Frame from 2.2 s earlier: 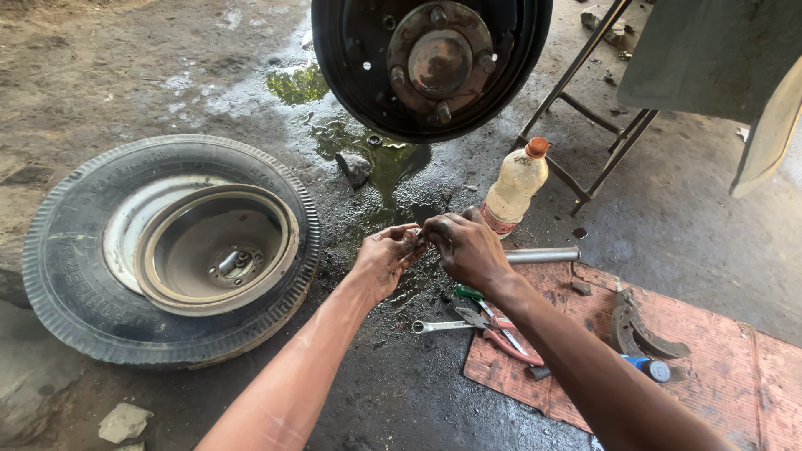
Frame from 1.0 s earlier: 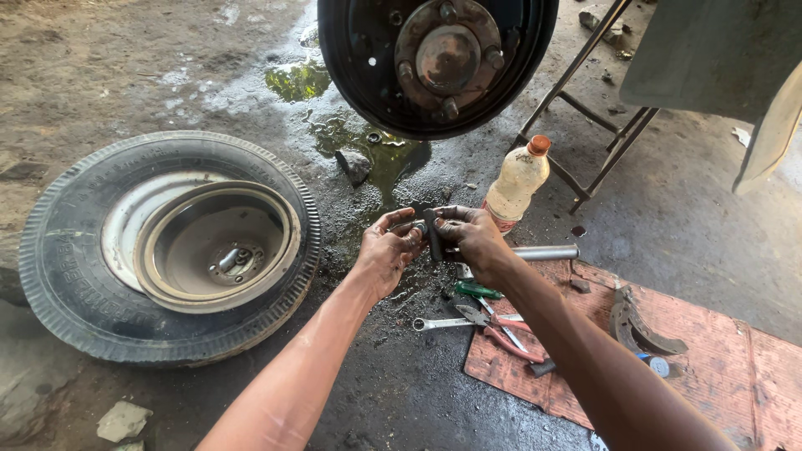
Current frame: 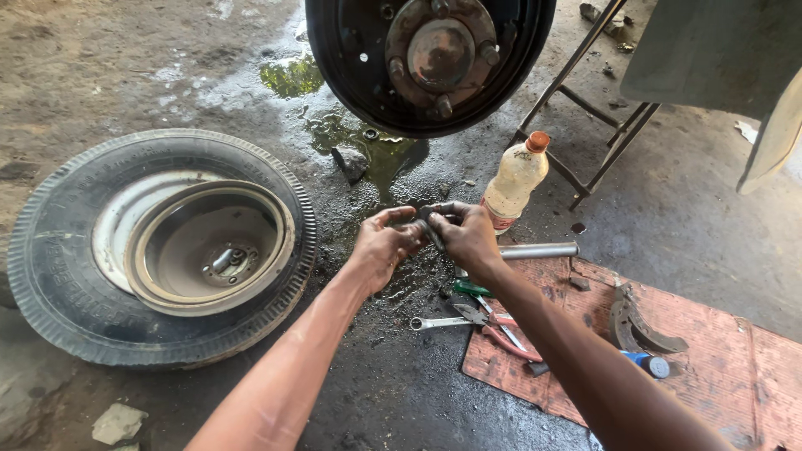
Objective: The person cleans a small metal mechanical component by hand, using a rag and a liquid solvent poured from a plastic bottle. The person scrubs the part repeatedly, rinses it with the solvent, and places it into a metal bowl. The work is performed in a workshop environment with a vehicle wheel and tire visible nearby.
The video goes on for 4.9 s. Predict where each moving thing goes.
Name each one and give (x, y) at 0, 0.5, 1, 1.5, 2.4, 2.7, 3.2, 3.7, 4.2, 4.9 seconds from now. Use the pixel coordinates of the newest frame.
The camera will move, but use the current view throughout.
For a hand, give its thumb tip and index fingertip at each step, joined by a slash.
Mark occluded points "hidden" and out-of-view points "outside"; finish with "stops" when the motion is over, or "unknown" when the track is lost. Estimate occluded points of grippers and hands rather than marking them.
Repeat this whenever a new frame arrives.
left hand: (414, 230)/(414, 207) (410, 233)/(410, 208) (417, 228)/(421, 219) (415, 231)/(421, 226) (415, 226)/(418, 220) (413, 230)/(418, 222) (420, 234)/(428, 225) (409, 223)/(418, 215) stops
right hand: (436, 218)/(430, 217) (436, 220)/(432, 217) (433, 219)/(431, 220) (432, 218)/(429, 218) (435, 215)/(432, 215) (435, 214)/(434, 211) (440, 205)/(438, 202) (444, 227)/(431, 224) (445, 218)/(426, 222) (444, 218)/(422, 222)

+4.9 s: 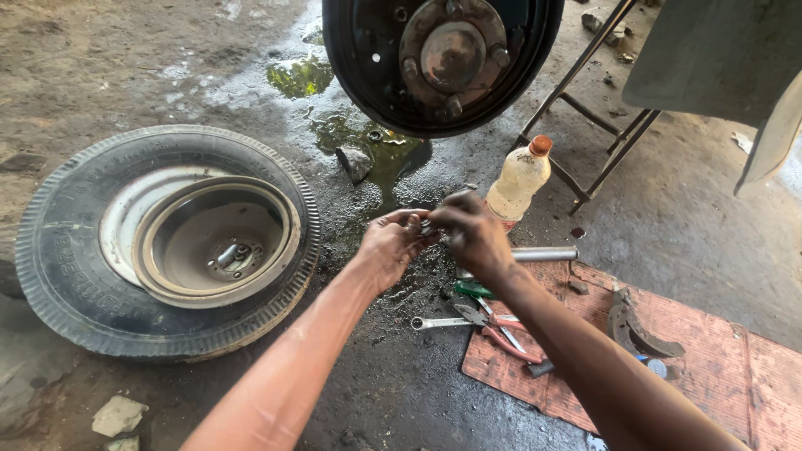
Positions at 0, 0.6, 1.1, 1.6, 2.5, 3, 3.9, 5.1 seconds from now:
dark folded abrasive cloth: (440, 225) (448, 226) (439, 224) (439, 224) (464, 226) (443, 225) (438, 223) (437, 231)
right hand: (450, 218)/(429, 221) (456, 223)/(440, 223) (458, 224)/(426, 229) (443, 217)/(423, 211) (454, 221)/(446, 214) (442, 228)/(429, 220) (442, 224)/(427, 219) (434, 220)/(428, 216)

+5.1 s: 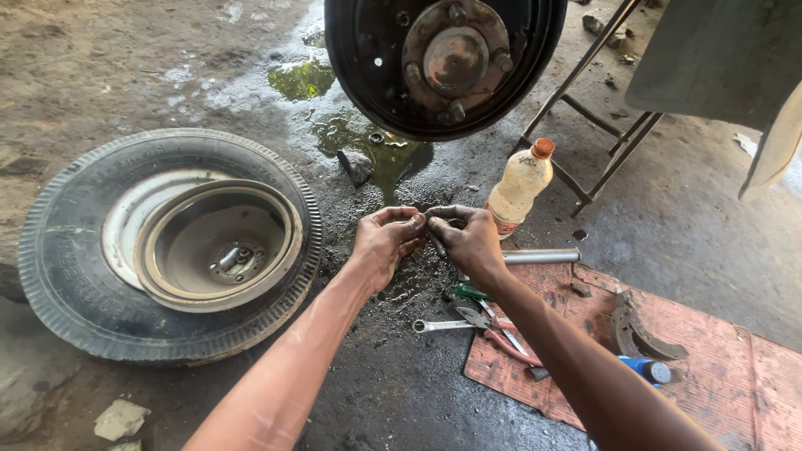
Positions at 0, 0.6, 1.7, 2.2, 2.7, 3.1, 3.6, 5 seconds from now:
small metal cylindrical part: (422, 222) (432, 225) (438, 233) (428, 229) (426, 227) (423, 225) (422, 225) (411, 210)
dark folded abrasive cloth: (436, 233) (443, 230) (446, 222) (453, 228) (437, 239) (436, 244) (436, 244) (424, 230)
left hand: (418, 218)/(417, 213) (428, 223)/(407, 212) (431, 235)/(419, 216) (417, 218)/(412, 212) (422, 227)/(424, 222) (420, 223)/(425, 219) (420, 220)/(422, 218) (404, 209)/(403, 201)
right hand: (433, 222)/(427, 218) (445, 219)/(443, 212) (447, 208)/(444, 200) (457, 214)/(453, 203) (436, 220)/(431, 227) (434, 222)/(430, 227) (433, 219)/(431, 224) (423, 207)/(422, 214)

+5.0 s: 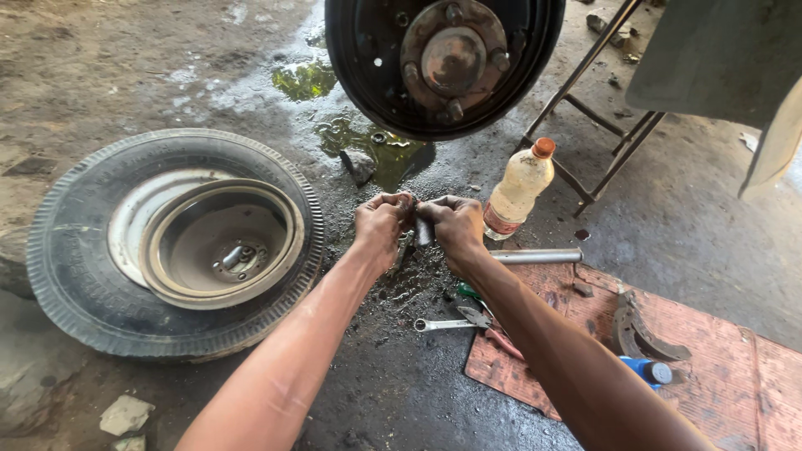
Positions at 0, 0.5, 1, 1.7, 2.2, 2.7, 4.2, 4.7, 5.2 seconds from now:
dark folded abrasive cloth: (424, 227) (426, 224) (422, 227) (429, 227) (432, 229) (430, 229) (435, 227) (443, 227) (435, 217)
left hand: (404, 206)/(403, 198) (404, 209)/(404, 205) (401, 210)/(402, 202) (409, 209)/(406, 197) (413, 201)/(420, 206) (412, 209)/(415, 204) (418, 214)/(414, 208) (424, 223)/(421, 202) (406, 232)/(419, 216)

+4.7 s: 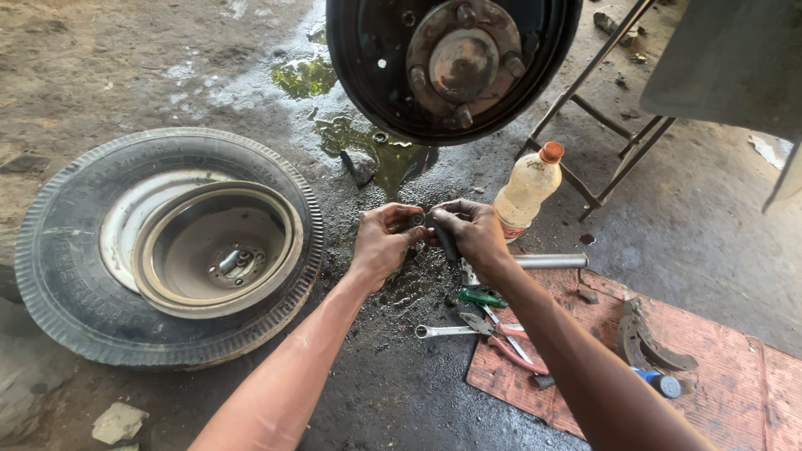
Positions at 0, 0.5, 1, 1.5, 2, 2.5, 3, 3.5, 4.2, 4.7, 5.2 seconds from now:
dark folded abrasive cloth: (445, 238) (437, 228) (434, 220) (432, 222) (432, 220) (428, 218) (429, 220) (423, 222) (419, 223) (428, 218) (433, 214)
left hand: (425, 235)/(423, 212) (407, 243)/(421, 227) (427, 239)/(422, 229) (420, 237)/(419, 233) (418, 237)/(419, 230) (420, 236)/(414, 231) (418, 236)/(412, 231) (410, 232)/(406, 229) (409, 231)/(403, 231) (413, 233)/(407, 229) (418, 231)/(424, 203)
right hand: (440, 213)/(435, 215) (431, 222)/(427, 220) (446, 222)/(422, 214) (438, 211)/(417, 217) (428, 211)/(418, 212) (424, 213)/(416, 209) (433, 208)/(415, 212) (422, 215)/(410, 216) (417, 218)/(408, 220) (427, 210)/(415, 205) (443, 204)/(422, 202)

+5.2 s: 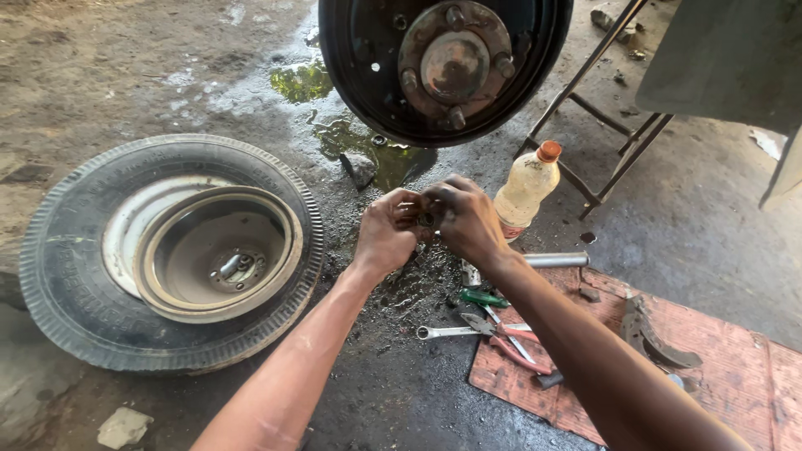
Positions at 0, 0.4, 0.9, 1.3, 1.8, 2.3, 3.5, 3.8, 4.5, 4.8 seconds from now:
small metal cylindrical part: (422, 215) (421, 222) (432, 230) (427, 228) (434, 236) (435, 243) stops
dark folded abrasive cloth: (434, 213) (459, 230) (487, 304) stops
plastic bottle with orange cap: (524, 192) (524, 192) (524, 192) (519, 206) (545, 201) (559, 162) (560, 155) (560, 157) (562, 153) (554, 153)
left hand: (419, 230)/(424, 202) (421, 234)/(426, 212) (425, 224)/(429, 212) (415, 216)/(427, 218) (423, 229)/(439, 226) (425, 235)/(434, 232) (427, 235)/(434, 222) (428, 240)/(445, 218) (427, 233)/(444, 217) (423, 232)/(439, 215)
right hand: (443, 203)/(423, 201) (465, 234)/(454, 230) (560, 213)/(548, 219) (533, 168)/(503, 180) (518, 215)/(517, 199) (501, 209)/(513, 166) (500, 210)/(506, 169) (501, 211)/(503, 172) (499, 206)/(506, 157) (498, 213)/(498, 164)

